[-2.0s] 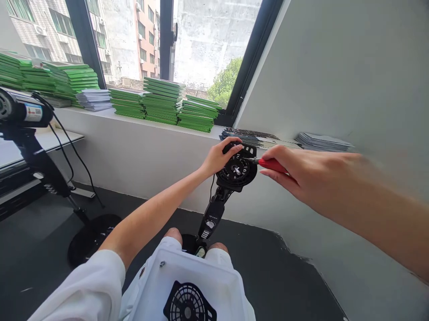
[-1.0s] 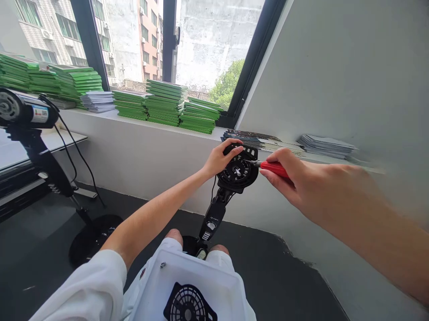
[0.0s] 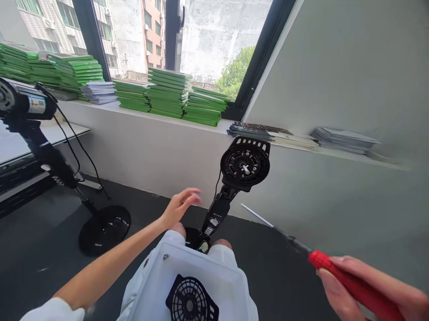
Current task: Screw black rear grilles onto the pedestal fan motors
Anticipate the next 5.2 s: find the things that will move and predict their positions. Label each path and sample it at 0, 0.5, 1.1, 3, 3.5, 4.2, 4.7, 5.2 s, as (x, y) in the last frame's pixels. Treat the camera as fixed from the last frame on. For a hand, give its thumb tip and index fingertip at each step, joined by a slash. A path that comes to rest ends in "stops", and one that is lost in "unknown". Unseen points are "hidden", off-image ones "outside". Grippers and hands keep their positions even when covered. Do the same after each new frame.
red-handled screwdriver: (233, 257) (219, 282) (214, 292) hidden hidden (261, 166) (251, 160) (244, 161)
left hand: (195, 196)/(201, 194) (154, 268)/(164, 262) (156, 264)/(159, 268) (234, 163)/(237, 163) (236, 163)/(236, 161) (236, 162)/(237, 160) (236, 161)/(239, 158) (235, 161)/(241, 157)

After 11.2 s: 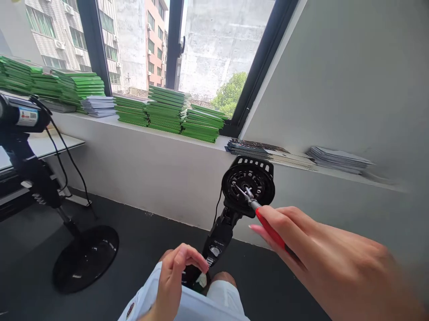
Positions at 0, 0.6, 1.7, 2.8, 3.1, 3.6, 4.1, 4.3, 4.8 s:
red-handled screwdriver: (260, 213) (248, 171) (257, 179) (257, 177) (250, 177) (263, 172) (256, 181) (249, 183) (258, 181)
white plastic tray: (191, 308) (192, 305) outside outside outside outside stops
left hand: (181, 247)/(200, 268) (200, 278)/(194, 288) (197, 277)/(190, 285) stops
right hand: (271, 221)/(262, 218) (249, 167)/(267, 179) (248, 181)/(270, 176) (244, 175)/(279, 181) (245, 180)/(265, 173) (253, 176)/(272, 164) (244, 183)/(275, 180) (248, 185)/(257, 171) (250, 180)/(276, 182)

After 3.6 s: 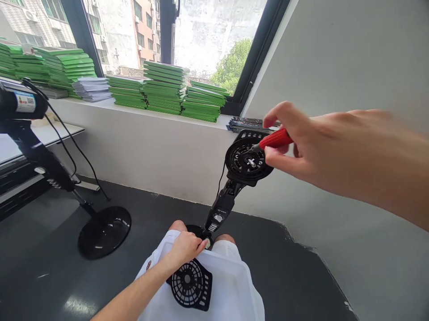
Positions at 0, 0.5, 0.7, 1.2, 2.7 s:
red-handled screwdriver: (268, 143) (262, 151) (255, 154) (264, 151) (262, 147)
right hand: (259, 146)/(278, 135) (250, 153)/(280, 149) (254, 155)/(263, 142) (257, 150)/(281, 150) (261, 148)/(277, 143)

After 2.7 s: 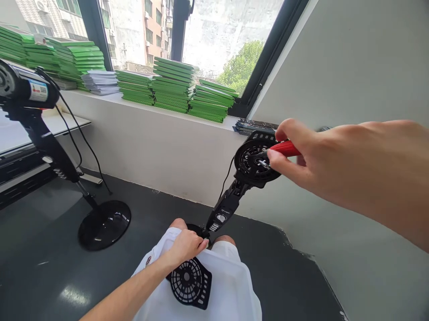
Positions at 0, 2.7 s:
white plastic tray: (200, 285) (191, 250)
left hand: (206, 240)/(199, 246) (252, 159)/(256, 157)
right hand: (278, 151)/(294, 147) (274, 150)/(277, 157)

